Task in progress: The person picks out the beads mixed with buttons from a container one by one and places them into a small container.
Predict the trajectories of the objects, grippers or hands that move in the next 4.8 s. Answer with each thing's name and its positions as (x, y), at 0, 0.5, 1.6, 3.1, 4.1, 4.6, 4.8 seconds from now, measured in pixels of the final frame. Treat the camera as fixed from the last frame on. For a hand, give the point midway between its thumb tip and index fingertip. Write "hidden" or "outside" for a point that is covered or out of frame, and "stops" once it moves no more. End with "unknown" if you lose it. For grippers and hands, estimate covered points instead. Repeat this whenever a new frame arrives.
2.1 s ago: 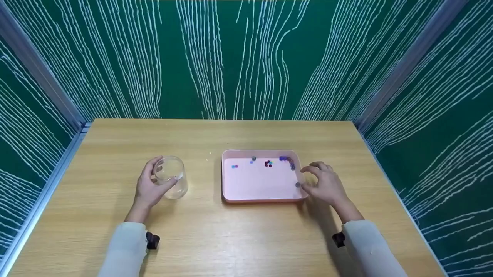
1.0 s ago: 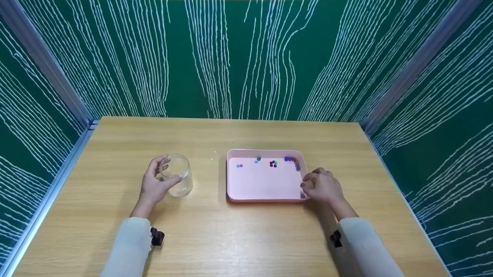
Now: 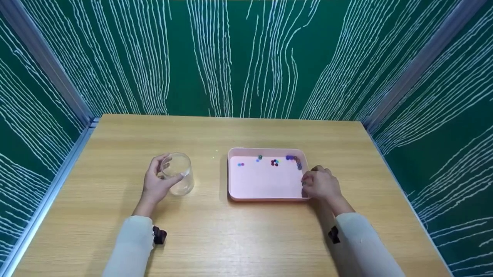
gray-green glass bead: (303, 184) (303, 183) (302, 181) (299, 173) (291, 172) (284, 170) (281, 171)
right hand: (314, 183) (314, 183) (313, 179) (310, 172) (301, 172) (292, 170) (290, 170)

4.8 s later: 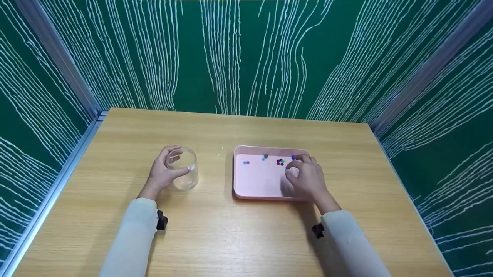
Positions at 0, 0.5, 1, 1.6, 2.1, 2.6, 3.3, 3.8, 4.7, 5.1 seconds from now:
gray-green glass bead: (287, 170) (282, 169) (275, 167) (259, 160) (246, 158) (234, 155) (226, 157) (218, 157) (198, 159) (193, 159)
right hand: (296, 169) (291, 168) (284, 166) (268, 159) (255, 156) (245, 153) (236, 154) (227, 155) (207, 157) (203, 158)

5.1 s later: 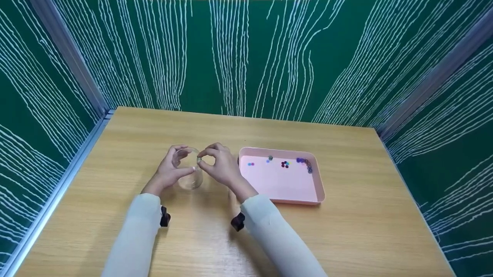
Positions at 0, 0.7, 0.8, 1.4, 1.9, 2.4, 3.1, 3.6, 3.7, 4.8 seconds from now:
right hand: (209, 158) (207, 158) (207, 158) (207, 158) (207, 157) (207, 157) (212, 151) (216, 149) (217, 148) (237, 146)

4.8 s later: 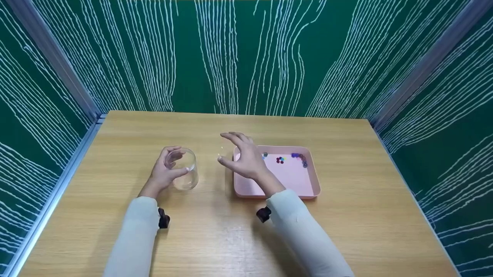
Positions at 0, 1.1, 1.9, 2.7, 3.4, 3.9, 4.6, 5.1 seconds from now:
right hand: (230, 144) (256, 143) (285, 145) (305, 152) (314, 157) (315, 161) stops

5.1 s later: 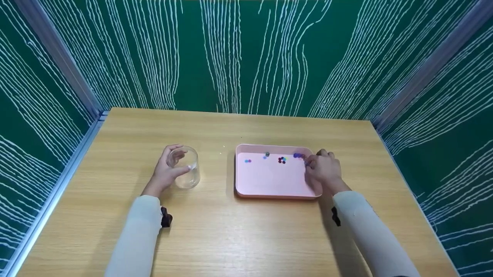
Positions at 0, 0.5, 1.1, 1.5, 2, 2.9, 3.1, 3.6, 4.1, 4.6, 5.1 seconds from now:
right hand: (317, 165) (316, 164) (317, 165) (317, 165) (317, 164) (317, 163) (316, 163) (317, 163) (316, 161) (315, 159) (309, 158)

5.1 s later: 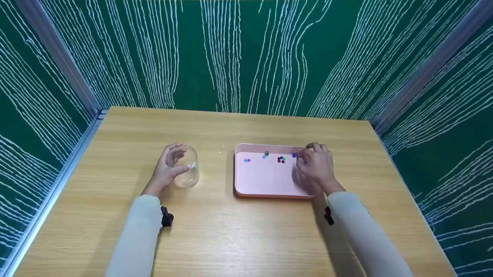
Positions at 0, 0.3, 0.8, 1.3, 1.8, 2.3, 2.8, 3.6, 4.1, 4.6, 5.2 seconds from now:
gray-green glass bead: (298, 158) (295, 158) (289, 157) (281, 156) (276, 157) (268, 156) (261, 156) (248, 158) (236, 158) (220, 158) (204, 157)
right hand: (308, 158) (305, 157) (298, 157) (291, 155) (285, 155) (277, 154) (270, 155) (258, 156) (246, 156) (229, 155) (214, 155)

